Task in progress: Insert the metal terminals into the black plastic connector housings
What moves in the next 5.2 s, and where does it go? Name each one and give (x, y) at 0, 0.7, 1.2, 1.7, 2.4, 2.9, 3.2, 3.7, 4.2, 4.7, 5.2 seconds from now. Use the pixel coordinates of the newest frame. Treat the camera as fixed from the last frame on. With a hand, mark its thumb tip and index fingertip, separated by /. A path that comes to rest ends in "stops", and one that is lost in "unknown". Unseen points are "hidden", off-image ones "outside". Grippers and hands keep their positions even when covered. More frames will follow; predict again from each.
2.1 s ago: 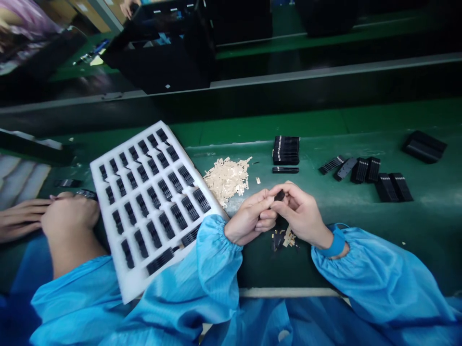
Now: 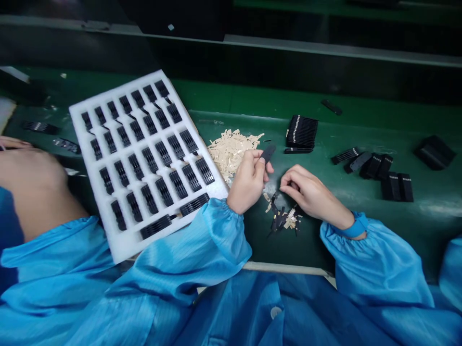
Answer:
black plastic housing: (267, 154) (262, 161) (270, 170) (269, 171) (273, 176) (252, 157) (269, 171) (274, 177) (246, 157) (277, 178) (261, 166)
thin black terminal strip: hidden (286, 185) (288, 176) (284, 177) (286, 177) (290, 169) (288, 175) (286, 177) (289, 177) (291, 174) (302, 164)
left hand: (267, 160)/(267, 158) (275, 161)/(268, 170) (288, 172)/(281, 182) (278, 176)/(274, 179) (279, 178)/(273, 184) (263, 162)/(262, 155) (283, 175)/(281, 175) (279, 181)/(281, 181) (262, 154)/(259, 155) (281, 179)/(280, 173) (267, 156)/(271, 169)
right hand: (284, 186)/(284, 189) (283, 187)/(283, 191) (294, 176)/(291, 178) (286, 180)/(284, 184) (287, 179)/(285, 183) (294, 172)/(293, 177) (294, 176)/(289, 178) (289, 178)/(286, 180) (284, 174)/(287, 178) (294, 167)/(292, 185) (305, 159)/(304, 164)

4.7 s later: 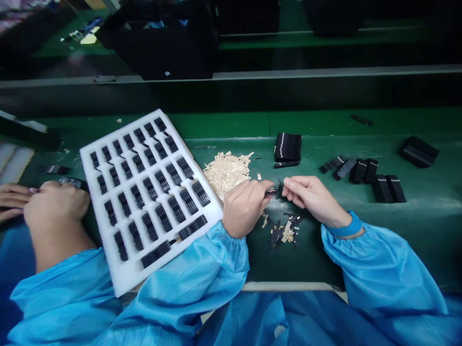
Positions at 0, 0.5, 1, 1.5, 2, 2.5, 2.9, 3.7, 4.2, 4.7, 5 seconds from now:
black plastic housing: (271, 191) (254, 182) (272, 187) (277, 188) (277, 186) (277, 186) (277, 185) (270, 181) (271, 188) stops
thin black terminal strip: (282, 187) (291, 177) (288, 183) (285, 187) (285, 188) (285, 187) (283, 187) (278, 183) (279, 184) (278, 189) (279, 190)
left hand: (273, 193)/(271, 187) (257, 173)/(263, 184) (273, 193)/(277, 183) (278, 195)/(282, 183) (278, 196)/(282, 183) (278, 195)/(282, 182) (279, 195)/(283, 182) (272, 183)/(272, 177) (278, 188)/(274, 185) (281, 194)/(270, 195) (279, 193)/(270, 195)
right hand: (282, 181)/(284, 197) (292, 172)/(293, 177) (284, 185)/(287, 186) (283, 190)/(286, 192) (283, 191)/(285, 192) (283, 192)/(285, 193) (285, 191)/(286, 193) (290, 185)/(289, 182) (284, 190)/(281, 183) (282, 194)/(284, 196) (282, 193)/(284, 196)

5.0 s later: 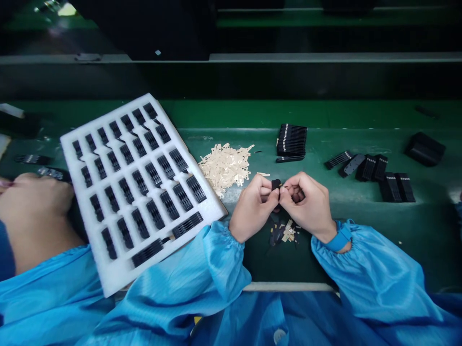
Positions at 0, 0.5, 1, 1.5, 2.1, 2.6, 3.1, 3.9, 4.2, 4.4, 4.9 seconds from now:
black plastic housing: (276, 187) (278, 185) (278, 183) (281, 184) (282, 186) (280, 187) (282, 185) (282, 187) (282, 190) (286, 196) (282, 195)
thin black terminal strip: (282, 186) (285, 182) (287, 177) hidden hidden hidden hidden hidden hidden hidden hidden
left hand: (282, 190)/(272, 193) (279, 191)/(278, 185) (280, 187)/(279, 185) (282, 188)/(276, 184) (283, 189)/(278, 184) (279, 182)/(281, 185) (279, 181)/(278, 188) (279, 181)/(276, 189) (280, 182)/(276, 192) (288, 189)/(278, 196) (282, 186)/(277, 194)
right hand: (285, 190)/(287, 194) (285, 188)/(287, 190) (294, 180)/(298, 170) (284, 184)/(288, 185) (282, 185)/(288, 184) (284, 189)/(285, 189) (291, 181)/(293, 181) (287, 177)/(290, 181) (282, 186)/(277, 181) (288, 188)/(280, 188) (284, 183)/(285, 185)

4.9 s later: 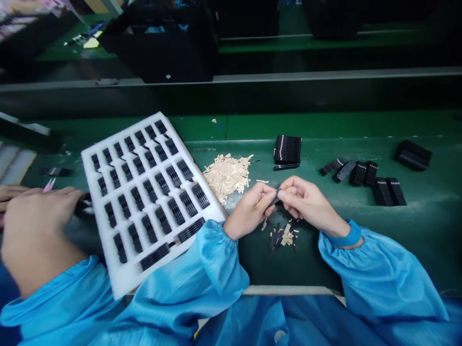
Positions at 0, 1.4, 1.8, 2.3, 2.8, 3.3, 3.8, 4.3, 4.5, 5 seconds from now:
black plastic housing: (276, 199) (330, 118) stops
black plastic housing: (286, 167) (286, 167) (286, 167) (287, 168) (285, 167) (277, 183) (255, 171) (257, 182) (265, 190) (255, 182)
thin black terminal strip: hidden hidden hidden hidden hidden hidden (270, 217) (276, 203) (277, 200) (281, 211)
left hand: (278, 192)/(274, 200) (250, 174)/(257, 176) (247, 173)/(252, 168) (252, 175)/(259, 174) (255, 177)/(261, 176) (265, 184)/(269, 175) (256, 178)/(254, 177) (266, 183)/(265, 179) (278, 193)/(271, 200) (267, 184)/(263, 191)
right hand: (279, 189)/(281, 191) (286, 177)/(288, 182) (291, 170)/(291, 167) (292, 171)/(288, 170) (295, 167)/(286, 165) (284, 180)/(280, 178) (271, 225)/(267, 220) (279, 196)/(281, 199) (281, 192)/(282, 196) (277, 199)/(282, 209)

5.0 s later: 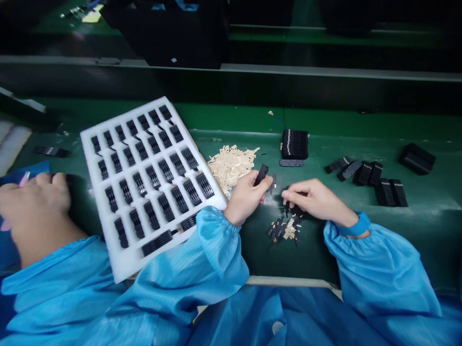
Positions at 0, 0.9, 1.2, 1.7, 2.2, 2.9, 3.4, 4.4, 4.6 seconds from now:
black plastic housing: (261, 175) (264, 179) (265, 181) (268, 183) (262, 176) (271, 185) (240, 168) (279, 192) (281, 194)
thin black terminal strip: (285, 205) (282, 179) (279, 185) (279, 185) (282, 181) (282, 189) (281, 175) (285, 181) (285, 184)
left hand: (273, 177)/(269, 184) (276, 182)/(271, 189) (274, 183)/(270, 188) (274, 185)/(272, 189) (271, 179)/(272, 169) (274, 190)/(276, 191) (255, 165)/(252, 166) (277, 190)/(281, 186) (280, 191)/(280, 187)
right hand: (282, 193)/(287, 203) (284, 180)/(285, 177) (281, 186)/(281, 189) (281, 184)/(280, 187) (285, 182)/(286, 185) (285, 188)/(283, 191) (290, 180)/(286, 180) (287, 177)/(289, 193) (285, 183)/(289, 192)

